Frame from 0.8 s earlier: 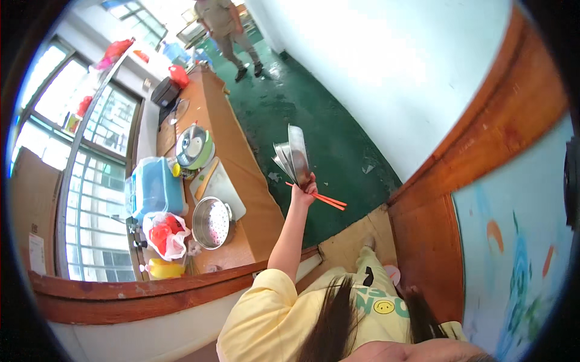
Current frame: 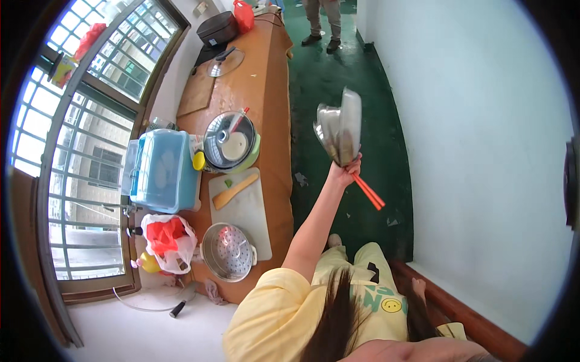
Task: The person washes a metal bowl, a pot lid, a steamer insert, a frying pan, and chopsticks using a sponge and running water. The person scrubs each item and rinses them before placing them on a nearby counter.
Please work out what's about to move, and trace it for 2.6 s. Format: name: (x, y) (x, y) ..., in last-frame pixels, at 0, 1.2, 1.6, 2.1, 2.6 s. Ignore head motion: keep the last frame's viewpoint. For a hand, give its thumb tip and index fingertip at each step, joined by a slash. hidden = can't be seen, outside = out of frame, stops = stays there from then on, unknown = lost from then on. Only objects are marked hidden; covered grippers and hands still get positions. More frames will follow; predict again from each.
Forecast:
stack of metal bowls: (340, 129) (192, 115) (193, 122) (190, 106) (190, 106)
pair of red chopsticks: (360, 183) (211, 129) (216, 133) (192, 123) (140, 132)
left hand: (346, 148)/(355, 146) (197, 126)/(196, 131) (199, 129)/(206, 132) (185, 116)/(190, 117) (123, 140)/(133, 136)
right hand: (413, 277)/(413, 281) (381, 111)/(385, 113) (368, 100)/(372, 101) (271, 55)/(273, 55) (286, 56)/(288, 57)

